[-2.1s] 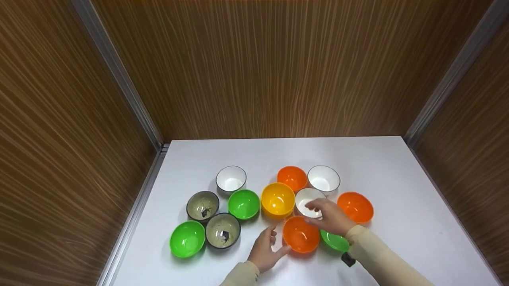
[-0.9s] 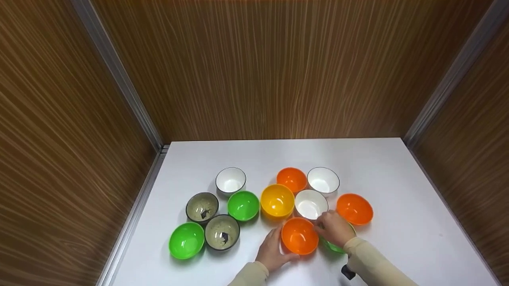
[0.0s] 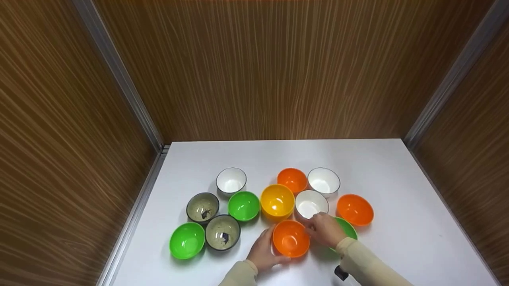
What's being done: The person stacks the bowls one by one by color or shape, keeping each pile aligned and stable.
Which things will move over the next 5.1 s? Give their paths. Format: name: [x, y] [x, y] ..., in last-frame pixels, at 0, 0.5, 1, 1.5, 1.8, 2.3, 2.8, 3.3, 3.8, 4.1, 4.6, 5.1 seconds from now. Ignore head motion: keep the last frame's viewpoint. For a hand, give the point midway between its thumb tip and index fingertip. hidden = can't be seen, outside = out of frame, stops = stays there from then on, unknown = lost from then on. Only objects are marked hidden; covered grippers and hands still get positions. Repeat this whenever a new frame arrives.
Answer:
orange bowl: [291, 239] [291, 239] [291, 239] [291, 239] [291, 239] [291, 239] [291, 239] [291, 238] [291, 238] [290, 240] [288, 250] [291, 254]
orange bowl: [355, 211] [355, 211] [355, 211] [355, 211] [355, 211] [354, 211] [355, 208] [344, 201] [321, 211] [311, 218] [297, 230] [293, 234]
right hand: [310, 226] [327, 212] [356, 195] [380, 196] [380, 201] [374, 207] [374, 205] [362, 196] [337, 200] [326, 205] [312, 216] [306, 220]

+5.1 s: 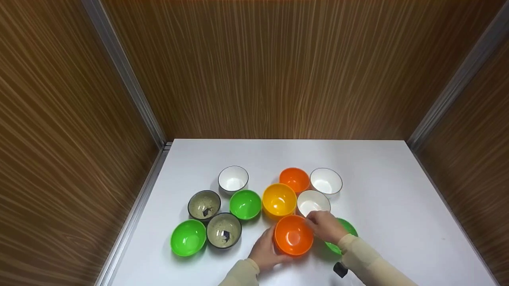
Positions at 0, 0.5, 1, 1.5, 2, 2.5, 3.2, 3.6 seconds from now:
right hand: [307, 220] [306, 221] [305, 222] [306, 222] [307, 220] [316, 205] [321, 183] [317, 182]

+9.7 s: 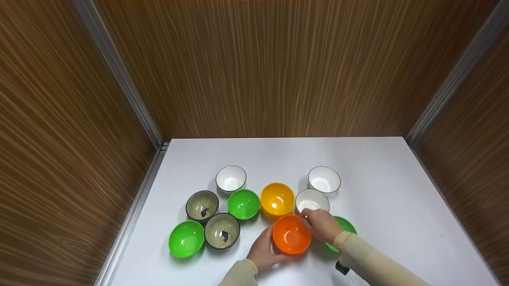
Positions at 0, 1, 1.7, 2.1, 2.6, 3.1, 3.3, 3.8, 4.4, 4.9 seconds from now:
green bowl: [342, 230] [342, 230] [338, 238] stops
left hand: [289, 236] [286, 238] [283, 239] [283, 239] [267, 228] [212, 212] [196, 216] [191, 230] stops
right hand: [303, 218] [334, 211] [350, 220] [349, 222] [349, 223] [348, 224] [348, 222] [343, 224] [342, 234] [342, 234]

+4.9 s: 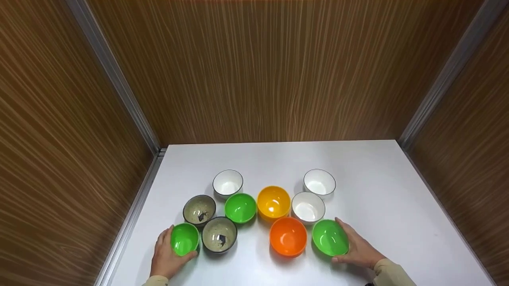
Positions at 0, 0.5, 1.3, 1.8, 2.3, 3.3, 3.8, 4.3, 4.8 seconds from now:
green bowl: [330, 238] [330, 238] [331, 238] [332, 237] [341, 246] [344, 248] stops
green bowl: [185, 239] [182, 226] [258, 218] [303, 230] [329, 239] [333, 237] stops
left hand: [189, 236] [188, 223] [264, 216] [308, 228] [333, 239] [337, 238] stops

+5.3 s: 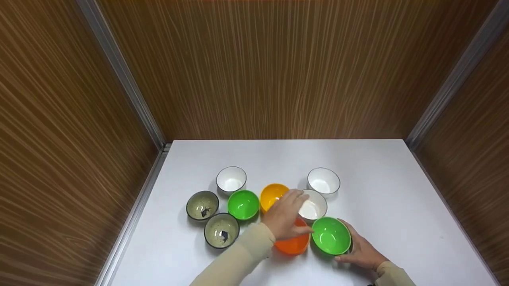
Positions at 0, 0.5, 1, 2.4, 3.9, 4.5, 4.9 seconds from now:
green bowl: [243, 205] [243, 205] [243, 205] [246, 203] [244, 196] [250, 190] [274, 193]
left hand: [316, 210] [269, 191] [250, 199] [251, 203] [250, 196] [258, 189] [283, 193]

